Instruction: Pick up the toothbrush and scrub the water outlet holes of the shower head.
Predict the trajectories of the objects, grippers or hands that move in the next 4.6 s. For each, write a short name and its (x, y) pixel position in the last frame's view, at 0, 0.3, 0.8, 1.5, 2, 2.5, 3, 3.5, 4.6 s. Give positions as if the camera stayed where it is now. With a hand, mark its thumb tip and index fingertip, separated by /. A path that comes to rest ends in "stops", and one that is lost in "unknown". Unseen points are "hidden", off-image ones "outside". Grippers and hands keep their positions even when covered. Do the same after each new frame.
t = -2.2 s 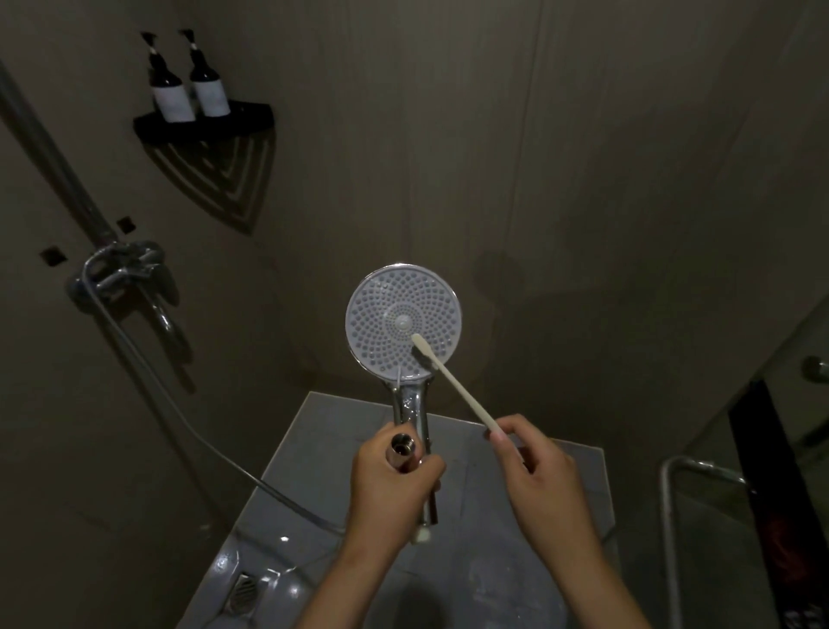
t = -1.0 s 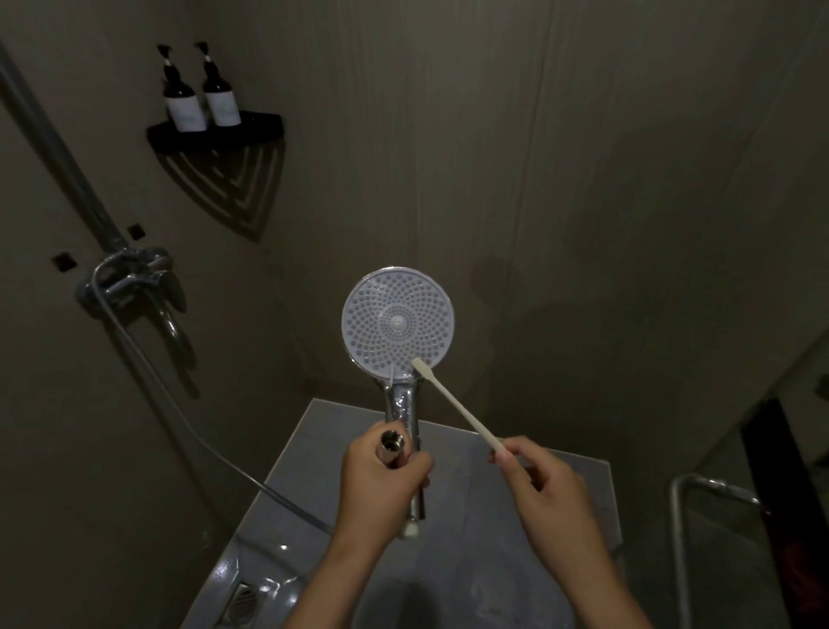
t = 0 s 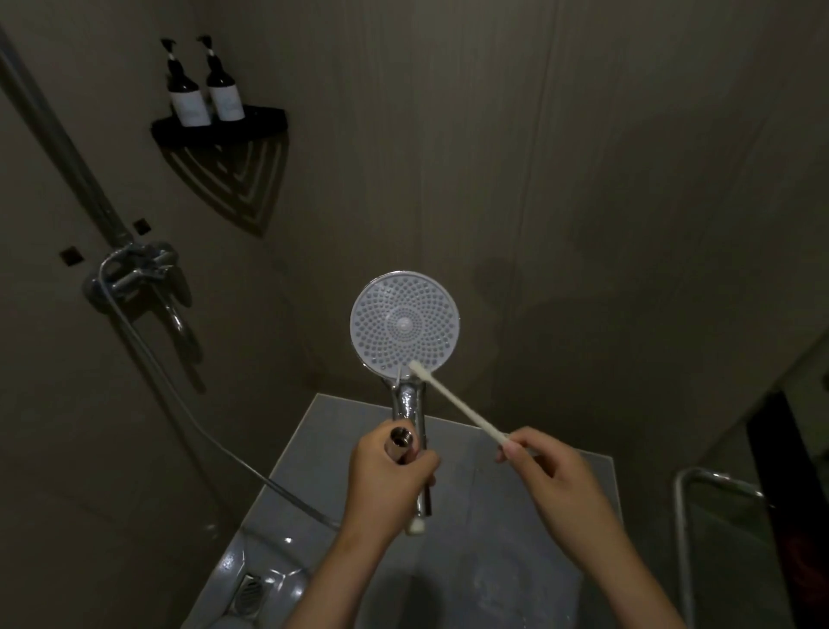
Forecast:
round chrome shower head: (404, 344) (434, 347) (434, 344) (443, 340) (443, 347) (454, 350) (459, 353) stops
cream toothbrush: (462, 407) (473, 390) (483, 379) (470, 380) (450, 392) (443, 391) (460, 383) (486, 369) (447, 376)
left hand: (427, 457)/(414, 469) (447, 467)/(434, 472) (442, 457)/(432, 465) (452, 461)/(435, 468) (448, 467)/(434, 473) (453, 475)/(434, 478) (455, 477)/(441, 478) (462, 475)/(450, 477) (464, 474)/(447, 481)
right hand: (504, 443)/(499, 466) (507, 430)/(500, 452) (513, 423)/(509, 447) (501, 420)/(494, 443) (482, 433)/(479, 457) (468, 436)/(462, 458) (483, 431)/(475, 447) (509, 420)/(497, 441) (467, 425)/(456, 444)

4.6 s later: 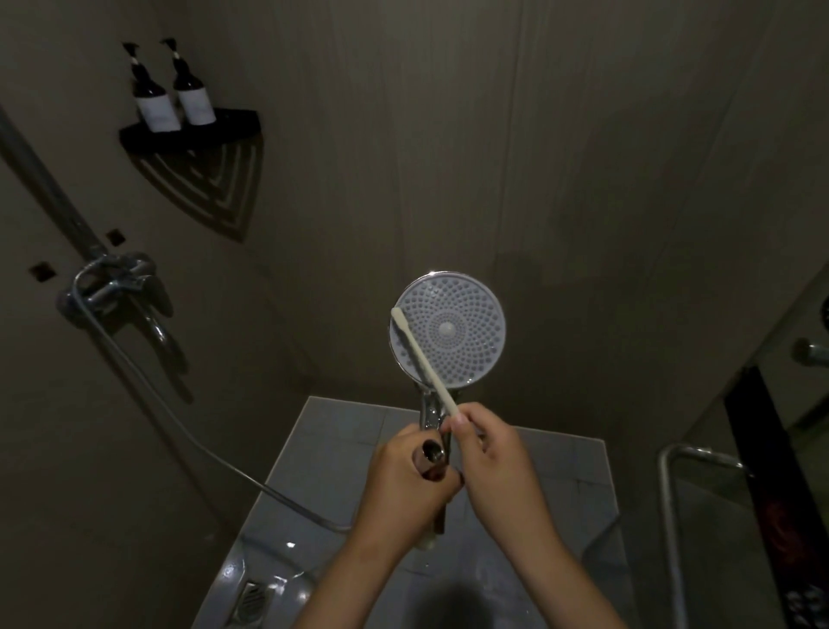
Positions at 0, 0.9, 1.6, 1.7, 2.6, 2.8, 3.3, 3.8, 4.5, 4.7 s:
round chrome shower head: (446, 348) (447, 349) (449, 351) (450, 353) (454, 346) (461, 349) (440, 339) (430, 340) stops
cream toothbrush: (429, 370) (442, 361) (439, 360) (479, 330) (444, 347) (461, 336) (497, 342) (484, 351) (486, 353) (459, 377)
left hand: (451, 465)/(435, 473) (445, 469)/(429, 474) (443, 471)/(423, 473) (442, 472)/(423, 475) (451, 469)/(440, 471) (455, 471)/(442, 474) (442, 460)/(426, 467) (435, 458)/(426, 468) (434, 464)/(421, 473) (432, 463)/(414, 468)
right hand: (451, 416)/(441, 436) (463, 407)/(450, 426) (470, 403)/(457, 420) (502, 380)/(485, 399) (480, 386)/(466, 406) (496, 378)/(482, 394) (526, 383)/(513, 400) (516, 394)/(501, 411) (517, 394)/(502, 414) (497, 414)/(485, 438)

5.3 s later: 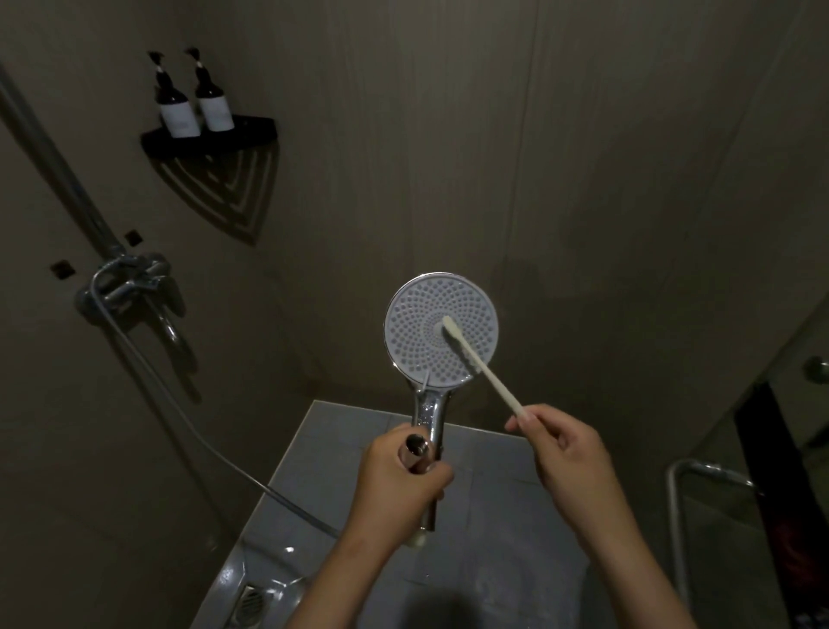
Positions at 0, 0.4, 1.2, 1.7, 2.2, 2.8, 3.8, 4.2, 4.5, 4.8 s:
round chrome shower head: (439, 348) (428, 345) (450, 351) (444, 339) (435, 349) (428, 348) (428, 345) (423, 344) stops
cream toothbrush: (487, 371) (493, 367) (489, 316) (412, 382) (439, 349) (488, 330) (519, 332) (477, 371) (452, 402) (522, 352)
flexible metal shower hose: (236, 469) (237, 471) (233, 471) (234, 473) (230, 476) (230, 475) (228, 479) (228, 474) (227, 480) (226, 483)
left hand: (440, 466)/(430, 472) (434, 460)/(420, 465) (446, 470)/(430, 471) (446, 463)/(436, 465) (436, 473)/(420, 475) (433, 467)/(417, 475) stops
right hand: (519, 411)/(506, 431) (527, 407)/(513, 426) (512, 359)/(503, 384) (452, 410)/(456, 440) (467, 391)/(467, 420) (520, 373)/(516, 399) (551, 380)/(546, 404) (512, 412)/(509, 439) (496, 432)/(499, 459) (556, 397)/(547, 419)

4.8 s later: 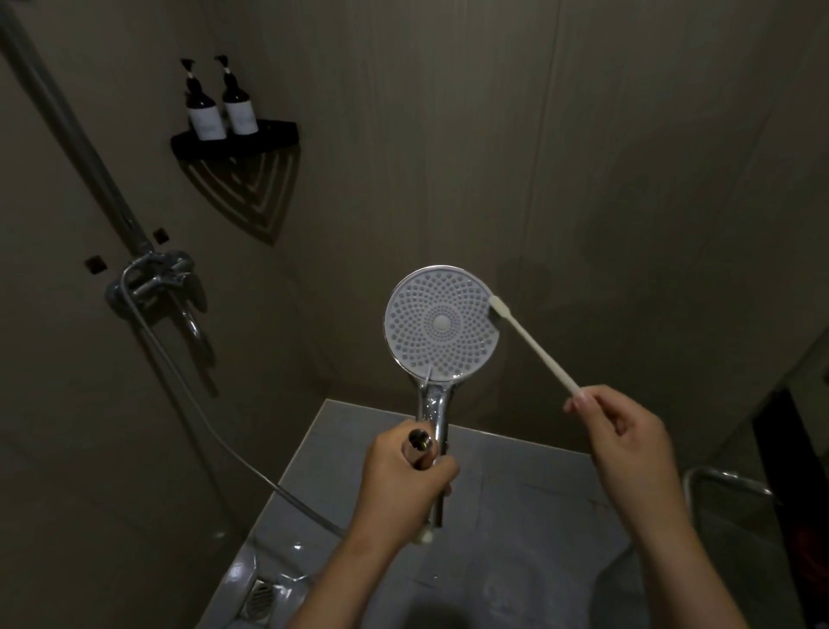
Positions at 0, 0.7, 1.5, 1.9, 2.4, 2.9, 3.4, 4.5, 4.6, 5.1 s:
round chrome shower head: (440, 341) (418, 338) (397, 352) (375, 366) (386, 363) (383, 362) (381, 364) (357, 384) (356, 391) (385, 426)
cream toothbrush: (539, 350) (494, 391) (488, 429) (461, 512) (461, 512) (458, 513) (481, 484) (484, 475) (488, 459) (451, 470)
flexible metal shower hose: (253, 467) (249, 472) (239, 475) (238, 482) (241, 476) (242, 473) (246, 473) (251, 465) stops
left hand: (446, 457)/(431, 471) (430, 458)/(408, 472) (423, 429)/(392, 412) (415, 436)/(391, 419) (426, 437)/(397, 413) (427, 431)/(400, 412) (420, 421)/(404, 421) (401, 404)/(400, 412) (397, 398)/(397, 410) (411, 409)/(404, 426)
right hand: (573, 395)/(563, 416) (538, 426)/(537, 453) (540, 455)/(541, 488) (514, 499)/(572, 525) (511, 499)/(571, 524) (507, 499)/(564, 526) (530, 475)/(587, 507) (534, 470)/(592, 504) (544, 461)/(588, 500) (498, 476)/(531, 494)

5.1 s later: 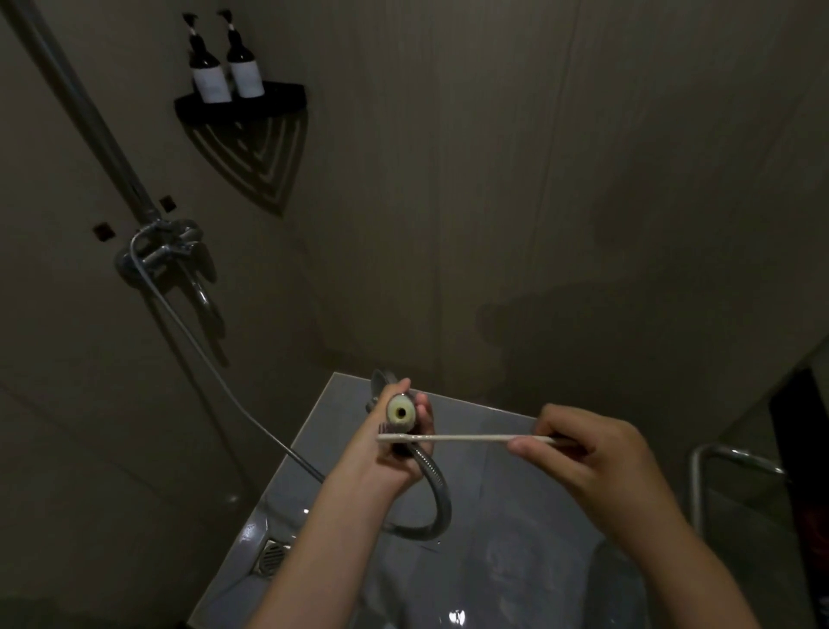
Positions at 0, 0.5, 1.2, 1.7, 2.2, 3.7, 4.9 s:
round chrome shower head: (394, 396) (388, 398) (382, 409) (377, 414) (375, 418) (363, 420) (378, 313)
cream toothbrush: (461, 438) (467, 436) (444, 418) (442, 421) (443, 425) (436, 428) (495, 351)
left hand: (421, 379)/(413, 396) (416, 381)/(410, 398) (391, 376)/(406, 379) (388, 372)/(407, 377) (385, 378)/(396, 380) (375, 386)/(380, 395) (440, 354)/(421, 363)
right hand: (510, 445)/(542, 464) (519, 440)/(548, 462) (495, 434)/(534, 473) (494, 436)/(527, 478) (495, 440)/(535, 486) (488, 440)/(529, 479) (530, 396)/(518, 429)

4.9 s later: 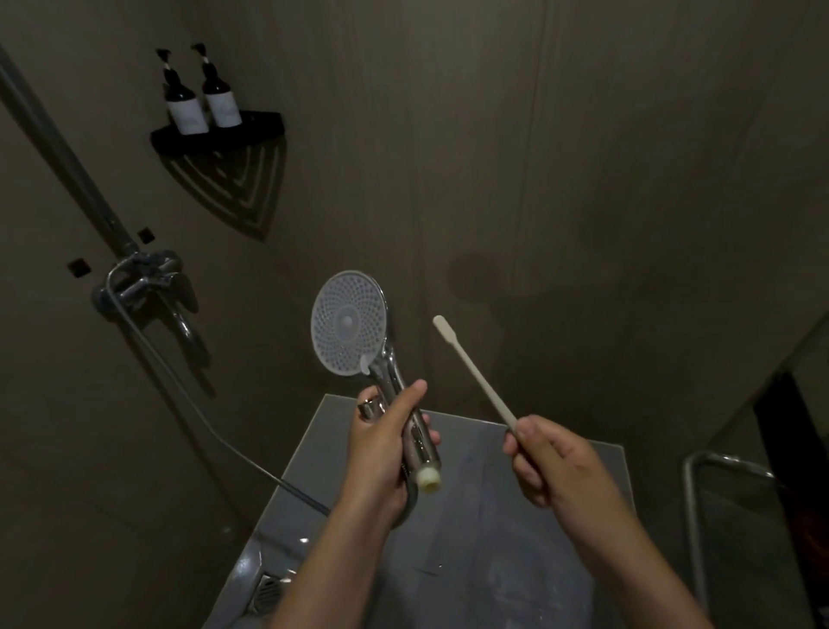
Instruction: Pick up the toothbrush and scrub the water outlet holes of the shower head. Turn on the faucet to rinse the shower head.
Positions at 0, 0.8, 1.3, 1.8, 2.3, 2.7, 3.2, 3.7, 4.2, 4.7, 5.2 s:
round chrome shower head: (359, 342) (383, 303) (393, 326) (409, 343) (340, 338) (260, 294) (230, 282) (240, 297) (238, 306) (233, 311) (218, 336)
cream toothbrush: (478, 376) (476, 386) (472, 396) (471, 410) (399, 388) (303, 335) (249, 309) (257, 317) (255, 324) (252, 327) (236, 349)
flexible metal shower hose: (250, 463) (252, 460) (258, 453) (262, 454) (245, 437) (181, 376) (153, 352) (156, 357) (159, 358) (155, 358) (170, 378)
chrome faucet lever: (176, 285) (176, 285) (176, 285) (176, 285) (176, 285) (176, 285) (176, 285) (182, 287) (189, 292) stops
left hand: (423, 381)/(404, 391) (451, 389)/(422, 379) (471, 411)/(441, 399) (471, 419)/(445, 404) (400, 394)/(375, 388) (291, 327)/(287, 337) (216, 312)/(229, 318) (186, 301)/(196, 305) (185, 300)/(199, 310) (188, 301)/(196, 302) (226, 364)/(220, 372)
right hand: (515, 421)/(505, 456) (483, 443)/(490, 451) (466, 453)/(463, 459) (453, 457)/(454, 454) (389, 428)/(383, 425) (289, 359)/(283, 363) (228, 329)/(228, 331) (241, 333)/(242, 335) (240, 341)/(240, 343) (237, 344)/(239, 345) (224, 363)/(222, 370)

